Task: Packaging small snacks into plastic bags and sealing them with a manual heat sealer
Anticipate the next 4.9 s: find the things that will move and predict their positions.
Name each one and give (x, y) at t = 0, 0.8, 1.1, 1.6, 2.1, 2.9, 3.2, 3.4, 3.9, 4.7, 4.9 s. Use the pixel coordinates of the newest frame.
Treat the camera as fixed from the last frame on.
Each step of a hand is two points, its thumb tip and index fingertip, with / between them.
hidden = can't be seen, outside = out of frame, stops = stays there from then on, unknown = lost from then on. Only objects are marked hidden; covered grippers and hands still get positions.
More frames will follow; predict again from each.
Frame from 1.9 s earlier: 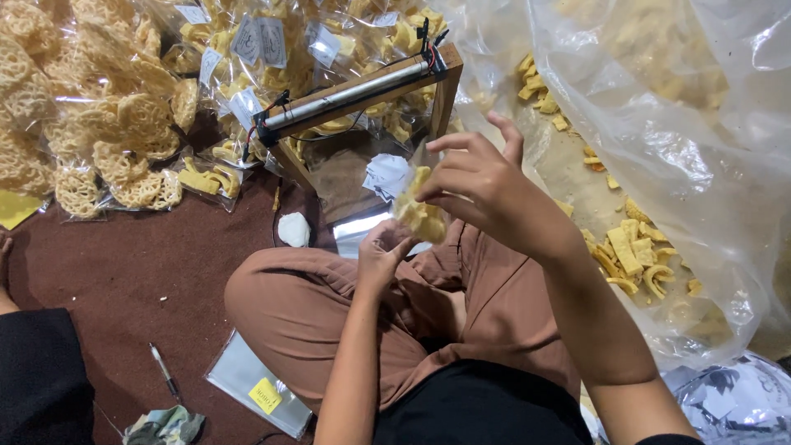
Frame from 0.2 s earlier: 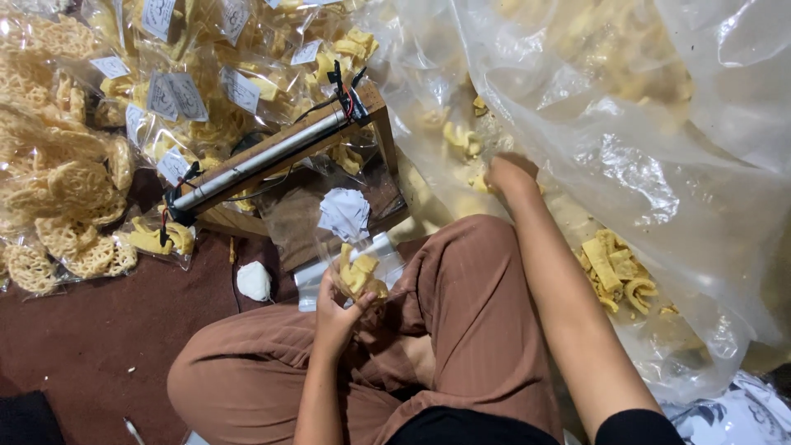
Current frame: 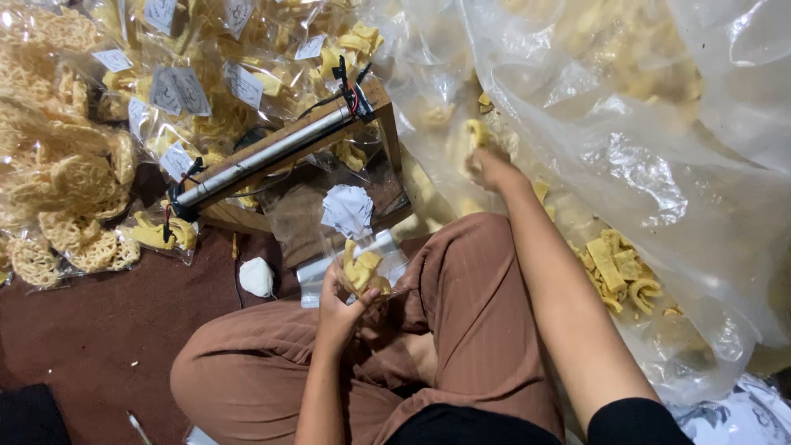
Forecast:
small clear bag of yellow snacks: (362, 268) (360, 269) (361, 269) (367, 272) (278, 291) (269, 270) (317, 289) (338, 306) (360, 329) (334, 316) (348, 314)
white paper label: hidden hidden hidden hidden hidden (342, 201) (364, 179) (377, 294) (403, 306) (327, 320) hidden
large translucent snack sack: (606, 185) (614, 169) (597, 180) stops
small yellow snack piece: hidden hidden (568, 169) (412, 212) hidden hidden hidden hidden hidden hidden hidden
left hand: (374, 292)/(338, 254) (376, 295)/(339, 258) (377, 294)/(339, 256) (387, 298)/(354, 258) (312, 315)/(266, 272) (303, 298)/(261, 256) (336, 327)/(302, 266) (350, 338)/(327, 273) (339, 376)/(309, 273) (333, 335)/(272, 265) (361, 330)/(310, 262)
right hand: (466, 179)/(465, 169) (555, 200)/(555, 188) (554, 203)/(555, 202) (399, 236)/(409, 210) (345, 196)/(345, 181) (358, 201)/(359, 199) (389, 179)/(369, 178) (389, 269)/(374, 275) (412, 283)/(407, 275) (357, 292)/(346, 278) (345, 302)/(332, 289)

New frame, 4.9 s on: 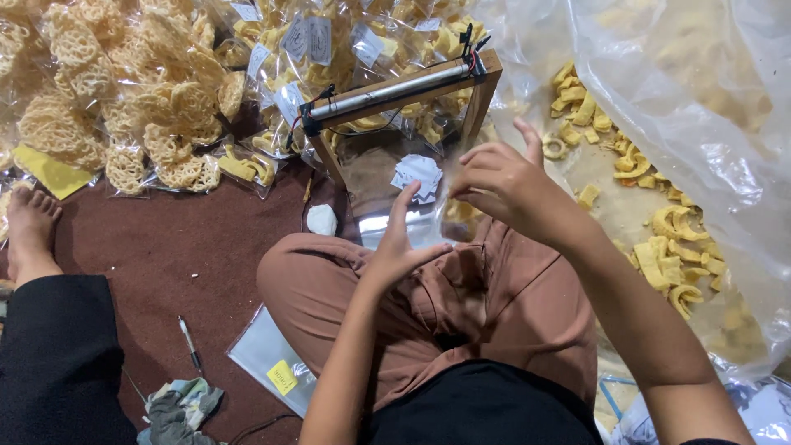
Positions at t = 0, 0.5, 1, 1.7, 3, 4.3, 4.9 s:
small clear bag of yellow snacks: (461, 216) (434, 211) (431, 220) (434, 228) (437, 252) stops
left hand: (450, 250)/(416, 185) (453, 245)/(428, 188) (418, 224)/(414, 218) (404, 217)/(391, 214) (423, 277)/(422, 272) (405, 268)/(410, 261) (405, 268)/(410, 261)
right hand: (460, 206)/(453, 192) (451, 198)/(448, 183) (444, 212)/(448, 207) (479, 200)/(493, 192) (477, 269)/(479, 265) (475, 257)/(470, 254) (469, 252)/(466, 249)

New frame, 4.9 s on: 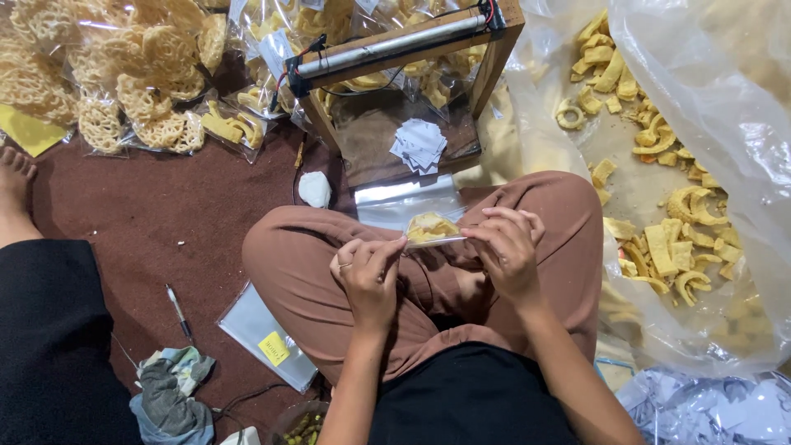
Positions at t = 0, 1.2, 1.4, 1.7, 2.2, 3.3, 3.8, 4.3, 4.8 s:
small clear bag of yellow snacks: (433, 229) (421, 112) (422, 112) (423, 111) (425, 112) (419, 111) (418, 110) (432, 130) (446, 193)
left hand: (398, 250)/(404, 243) (374, 63)/(358, 90) (375, 62)/(358, 91) (376, 61)/(359, 90) (379, 61)/(362, 91) (369, 64)/(351, 96) (367, 64)/(349, 96) (451, 120)/(414, 132) (439, 167)/(398, 179)
right hand: (468, 236)/(465, 232) (452, 44)/(458, 50) (453, 43)/(458, 50) (452, 43)/(458, 50) (458, 45)/(464, 54) (448, 45)/(453, 49) (446, 44)/(451, 48) (483, 110)/(469, 91) (545, 125)/(529, 147)

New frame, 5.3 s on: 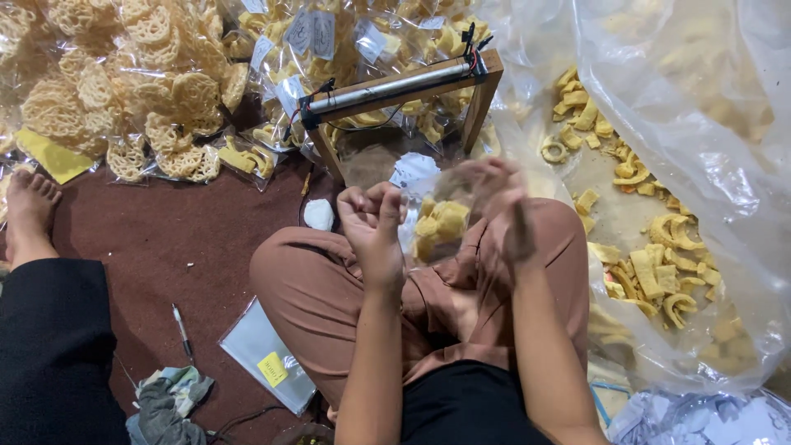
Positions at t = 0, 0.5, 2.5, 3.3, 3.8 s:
small clear bag of yellow snacks: (440, 224) (446, 205) hidden hidden hidden
left hand: (398, 190)/(367, 199) (449, 209)/(433, 197) unknown
right hand: (494, 189)/(479, 175) (457, 209)/(461, 175) (536, 189)/(528, 177) (578, 190)/(557, 174) (485, 219)/(482, 202)

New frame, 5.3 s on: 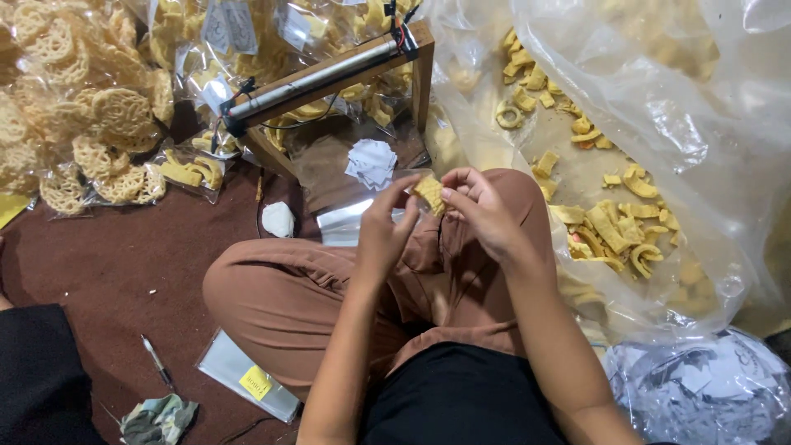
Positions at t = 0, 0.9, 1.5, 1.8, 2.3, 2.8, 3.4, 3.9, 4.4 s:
small clear plastic bag: (424, 229) (415, 245) (425, 315) (430, 292) (414, 237) (459, 253) (453, 250) (432, 250) (429, 243)
ridged yellow snack piece: (429, 193) (410, 210) (435, 302) (433, 273) (413, 224) (459, 242) (453, 257) (431, 253) (426, 243)
curved yellow snack piece: hidden hidden hidden hidden (608, 181) (533, 150) (464, 208) (443, 219) (435, 207)
left hand: (415, 200)/(418, 177) (419, 229)/(413, 195) (426, 291)/(440, 260) (417, 282)/(434, 245) (417, 264)/(396, 210) (454, 285)/(445, 221) (444, 272)/(433, 223) (417, 266)/(405, 211) (407, 257)/(389, 205)
right hand: (443, 193)/(443, 178) (417, 241)/(417, 221) (447, 286)/(452, 281) (496, 219)/(496, 201) (599, 205)/(604, 194) (537, 144)/(560, 147) (482, 203)/(488, 191) (457, 213)/(461, 199) (444, 198)/(435, 184)

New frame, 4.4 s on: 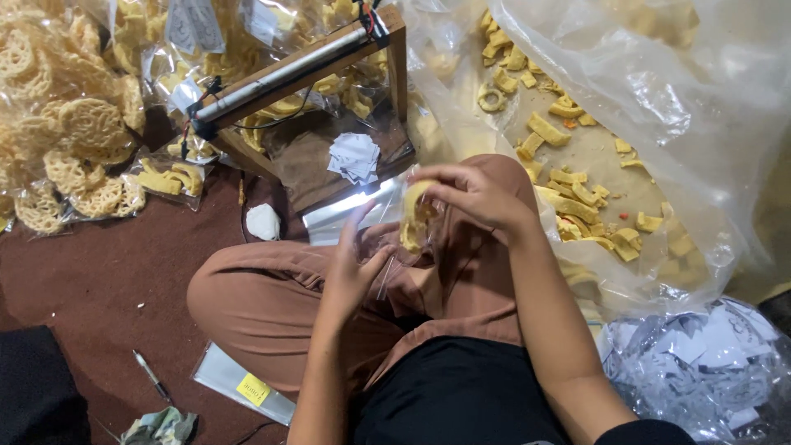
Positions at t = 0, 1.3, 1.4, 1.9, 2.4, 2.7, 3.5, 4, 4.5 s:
small clear plastic bag: (414, 235) (418, 233) (419, 235) (420, 244) (408, 243) (404, 203) (339, 195) stops
ridged yellow snack piece: (410, 235) (435, 232) (435, 236) hidden hidden hidden hidden hidden hidden
curved yellow snack piece: (417, 198) (415, 207) (418, 210) (411, 233) hidden hidden hidden hidden hidden
long flat yellow snack piece: hidden (487, 106) (462, 105) (441, 210) (406, 219) hidden hidden hidden hidden
left hand: (393, 251)/(371, 199) (428, 253)/(413, 205) (430, 255)/(415, 206) (422, 258)/(413, 210) (406, 253)/(391, 208) (423, 239)/(391, 185) (361, 224)/(336, 206) stops
right hand: (426, 188)/(416, 173) (501, 132)/(513, 109) (486, 123)/(491, 99) (448, 184)/(431, 198) (404, 200)/(409, 191) (416, 175)/(418, 173) (572, 205)/(572, 208) (624, 192)/(615, 195) (579, 191)/(578, 190)

